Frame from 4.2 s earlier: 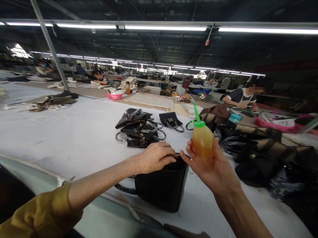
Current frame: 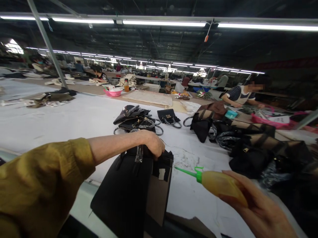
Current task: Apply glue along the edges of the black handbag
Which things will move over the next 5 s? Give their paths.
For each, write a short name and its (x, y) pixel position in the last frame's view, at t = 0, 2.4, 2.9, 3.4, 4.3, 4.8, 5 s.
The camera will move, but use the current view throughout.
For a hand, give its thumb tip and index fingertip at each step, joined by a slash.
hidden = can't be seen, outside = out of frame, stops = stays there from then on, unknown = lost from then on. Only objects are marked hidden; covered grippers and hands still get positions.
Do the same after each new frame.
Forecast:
black handbag with tan interior: (134, 192) hidden (133, 194) (133, 192) (136, 189) (140, 178) (145, 163)
glue bottle with green nozzle: (220, 185) (206, 191) (206, 206) (205, 197) (199, 216) (199, 214) (197, 195)
right hand: (223, 193)/(222, 175) (214, 199)/(207, 185) (214, 214)/(204, 201) (214, 205)/(207, 194) (209, 226)/(197, 206) (204, 222)/(198, 206) (200, 201)/(199, 185)

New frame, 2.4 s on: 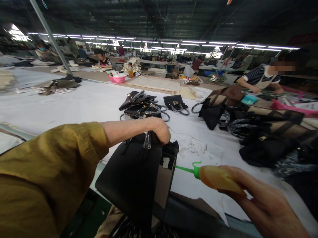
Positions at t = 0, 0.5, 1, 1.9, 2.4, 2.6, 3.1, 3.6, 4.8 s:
black handbag with tan interior: hidden (140, 175) (140, 173) (143, 171) (147, 162) (151, 148) (152, 152) (155, 155) (158, 180)
glue bottle with green nozzle: (217, 178) (216, 192) (216, 184) (207, 200) (206, 198) (206, 181) (196, 170) (196, 170) (200, 180)
right hand: (225, 186)/(219, 172) (224, 200)/(214, 187) (225, 192)/(218, 181) (217, 210)/(206, 190) (212, 206)/(206, 191) (208, 186)/(208, 172) (204, 175)/(196, 164) (210, 177)/(196, 168) (203, 184)/(202, 186)

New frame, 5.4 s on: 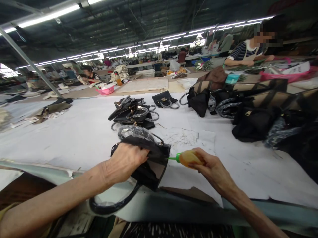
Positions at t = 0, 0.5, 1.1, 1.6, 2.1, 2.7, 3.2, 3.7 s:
black handbag with tan interior: (145, 164) (147, 170) (147, 169) (147, 171) (147, 172) (147, 171) (147, 168) (146, 168)
glue bottle with green nozzle: (189, 158) (191, 162) (192, 166) (192, 173) (194, 185) (200, 198) (204, 206) (206, 214)
left hand: (145, 155)/(143, 154) (144, 166)/(143, 168) (142, 172)/(148, 170) (146, 170)/(143, 171) (148, 168)/(144, 168) (148, 168)/(141, 172) (148, 165)/(142, 168) (148, 163)/(142, 166)
right hand: (191, 161)/(188, 157) (192, 165)/(191, 162) (192, 168)/(191, 166) (192, 175)/(191, 175) (194, 186)/(193, 187) (200, 200)/(197, 199) (203, 204)/(200, 200) (206, 210)/(200, 202)

